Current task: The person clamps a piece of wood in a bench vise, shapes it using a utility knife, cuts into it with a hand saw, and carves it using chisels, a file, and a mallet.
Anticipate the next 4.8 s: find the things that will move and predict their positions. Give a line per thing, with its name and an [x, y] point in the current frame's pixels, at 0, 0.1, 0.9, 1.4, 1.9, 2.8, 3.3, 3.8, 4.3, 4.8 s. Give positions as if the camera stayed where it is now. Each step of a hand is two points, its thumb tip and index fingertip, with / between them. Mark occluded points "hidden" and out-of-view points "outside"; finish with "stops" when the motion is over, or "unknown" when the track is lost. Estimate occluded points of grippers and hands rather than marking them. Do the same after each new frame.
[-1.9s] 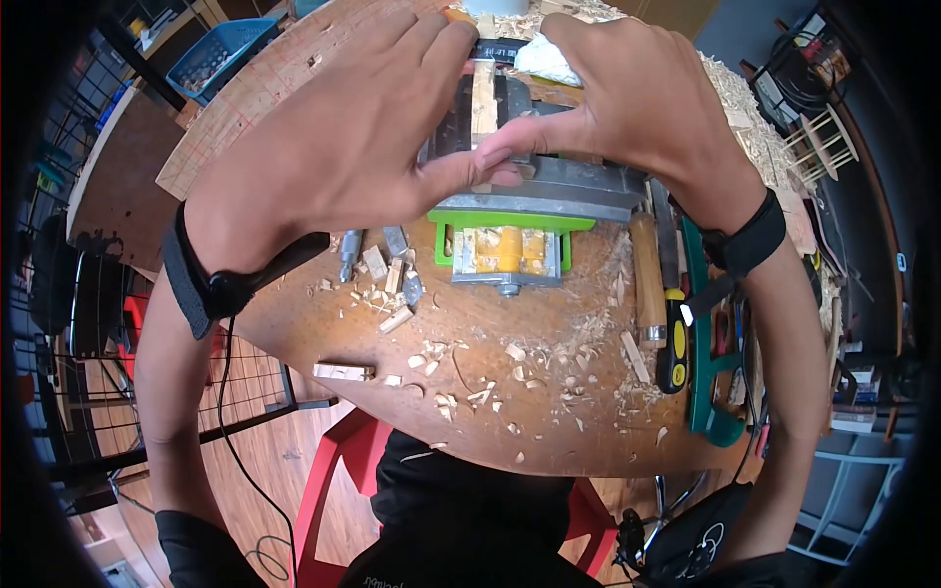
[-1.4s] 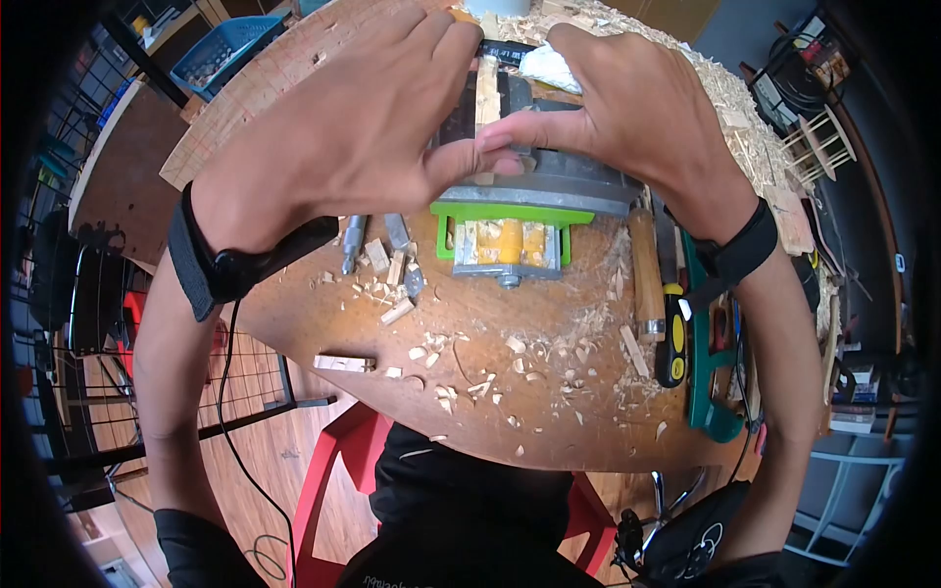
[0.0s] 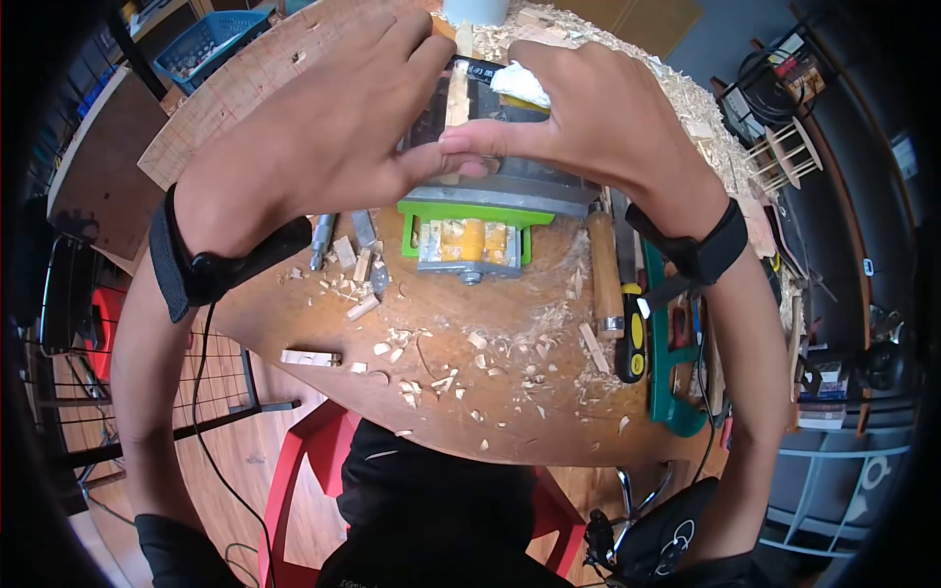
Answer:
black utility knife blade with white wrapped grip: [503, 78] [495, 78] [489, 79] [490, 86] [492, 84] [495, 76] [496, 87] [494, 91] [491, 98] [493, 105]
left hand: [429, 146]/[462, 40] [428, 144]/[465, 40] [424, 135]/[457, 38] [434, 144]/[454, 30] [459, 132]/[434, 68] [455, 146]/[426, 64] [454, 150]/[425, 74] [456, 154]/[433, 61] [459, 151]/[416, 87] [455, 157]/[418, 88]
right hand: [454, 156]/[521, 65] [448, 163]/[492, 55] [453, 146]/[509, 74] [438, 157]/[503, 81] [442, 144]/[509, 95] [464, 145]/[480, 65] [457, 147]/[487, 71] [446, 152]/[497, 71] [449, 147]/[518, 92] [460, 152]/[505, 84]

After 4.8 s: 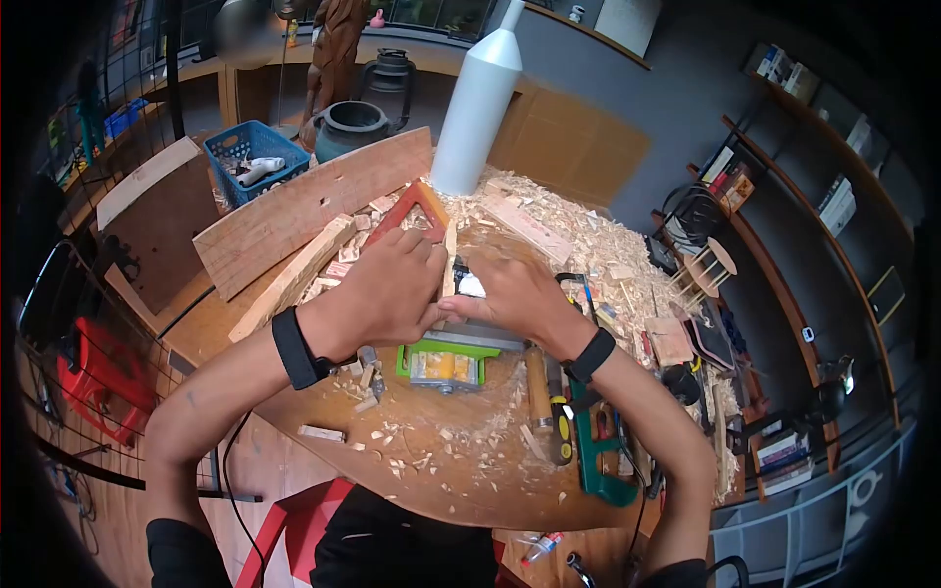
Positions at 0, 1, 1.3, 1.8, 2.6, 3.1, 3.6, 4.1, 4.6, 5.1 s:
small rectangular wood block: [322, 434] [322, 434] [322, 434] [322, 434] [322, 434] [322, 434] [332, 433] [328, 375] hidden hidden
left hand: [443, 312]/[426, 267] [452, 315]/[427, 269] [340, 219]/[360, 200] [265, 263]/[281, 250] [307, 246]/[328, 237] [292, 226]/[303, 224] [331, 422]/[323, 402] [316, 394]/[324, 366] [430, 312]/[407, 225] [448, 327]/[422, 252]

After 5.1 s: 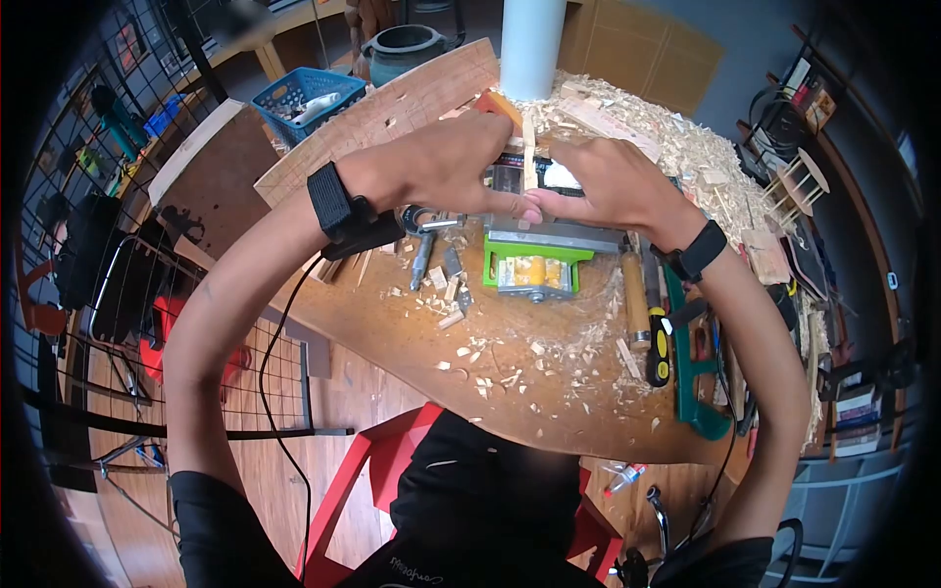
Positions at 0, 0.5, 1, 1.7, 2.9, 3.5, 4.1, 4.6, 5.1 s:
left hand: [533, 224]/[497, 148] [531, 212]/[497, 151] [533, 211]/[494, 158] [528, 209]/[493, 153] [535, 209]/[492, 159] [498, 198]/[475, 125] [484, 239]/[473, 133] [522, 205]/[510, 166] [533, 202]/[513, 165]

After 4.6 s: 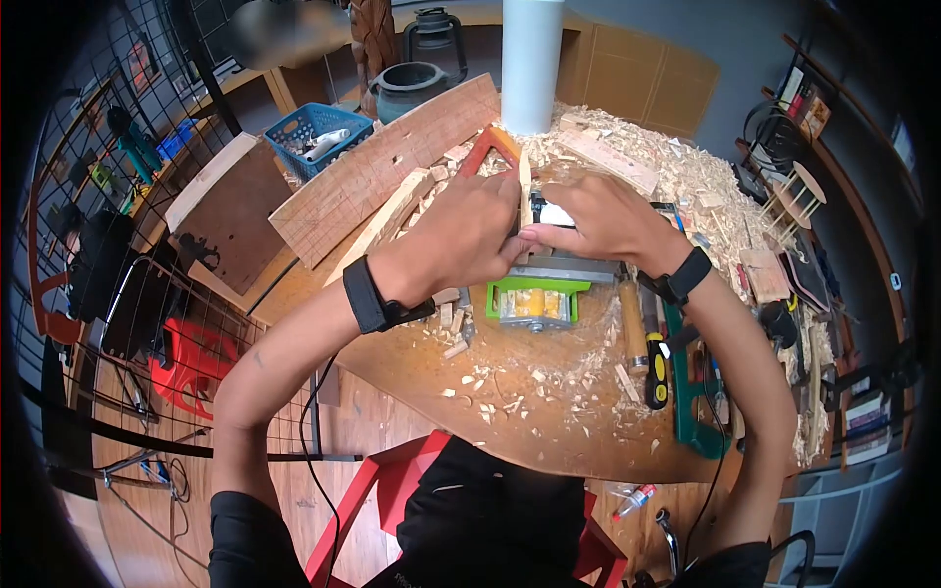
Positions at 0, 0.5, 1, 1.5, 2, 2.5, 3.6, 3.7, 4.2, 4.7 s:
left hand: [519, 241]/[507, 205] [529, 238]/[510, 204] [516, 238]/[508, 203] [529, 239]/[507, 203] [523, 237]/[499, 178] [509, 228]/[504, 153] [539, 189]/[521, 188] [538, 191]/[518, 190] [546, 143]/[532, 130] [521, 243]/[515, 178]

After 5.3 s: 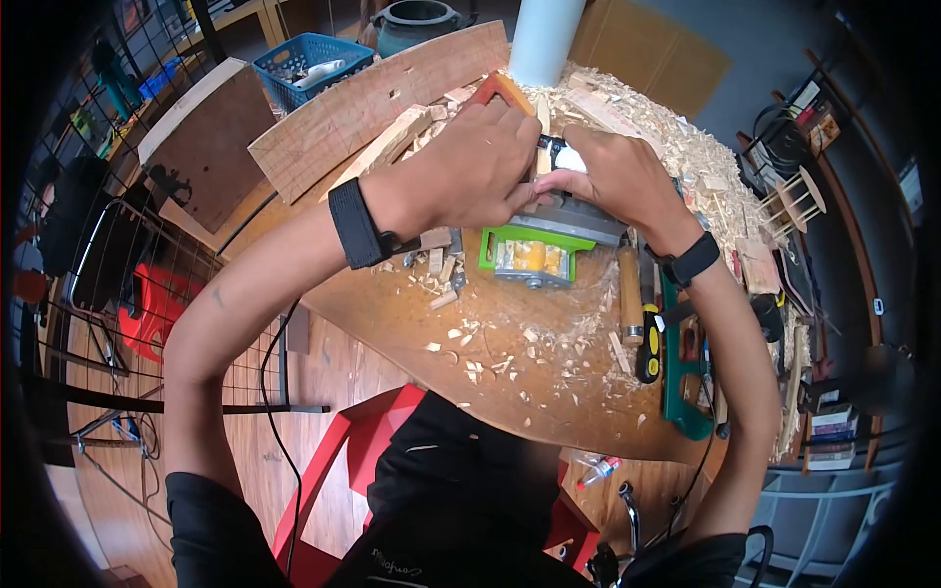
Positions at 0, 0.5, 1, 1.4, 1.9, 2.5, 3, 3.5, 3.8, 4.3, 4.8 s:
black utility knife blade with white wrapped grip: [560, 153] [563, 164] [566, 175] [564, 149] [558, 141] [559, 150] [559, 145] [559, 157] [561, 162] [562, 167] [560, 142]
left hand: [538, 192]/[528, 140] [533, 188]/[528, 143] [528, 206]/[512, 162] [533, 191]/[527, 134] [530, 194]/[531, 125] [532, 186]/[524, 142] [541, 192]/[520, 142] [544, 195]/[521, 151] [538, 196]/[519, 156] [538, 195]/[517, 162] [538, 200]/[522, 138]
right hand: [538, 187]/[561, 135] [536, 186]/[571, 155] [535, 195]/[575, 176] [537, 192]/[573, 136] [534, 195]/[569, 131] [538, 184]/[569, 139] [535, 187]/[575, 140] [537, 183]/[568, 146] [538, 181]/[564, 145] [537, 182]/[566, 146] [536, 189]/[577, 137]

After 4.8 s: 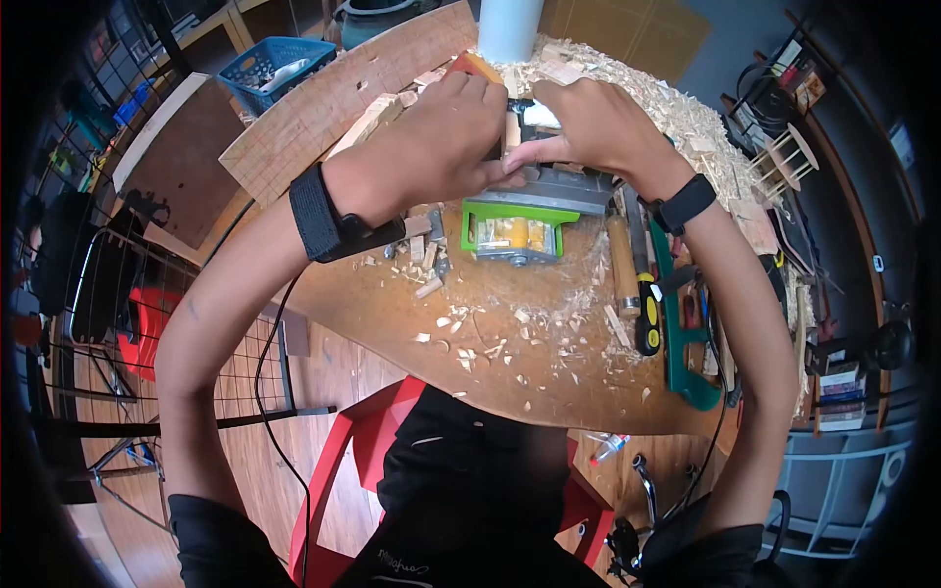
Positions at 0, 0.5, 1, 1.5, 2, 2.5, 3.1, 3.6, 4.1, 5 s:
black utility knife blade with white wrapped grip: [531, 112] [528, 105] [529, 118] [536, 136] [528, 106] [529, 110] [530, 114] [529, 109] [533, 127] [532, 119]
left hand: [513, 175]/[490, 113] [495, 170]/[498, 86] [507, 161]/[485, 118] [498, 162]/[505, 107] [497, 160]/[509, 84] [496, 160]/[520, 85] [498, 153]/[516, 95] [498, 154]/[515, 90] [496, 163]/[508, 106] [515, 157]/[504, 84]

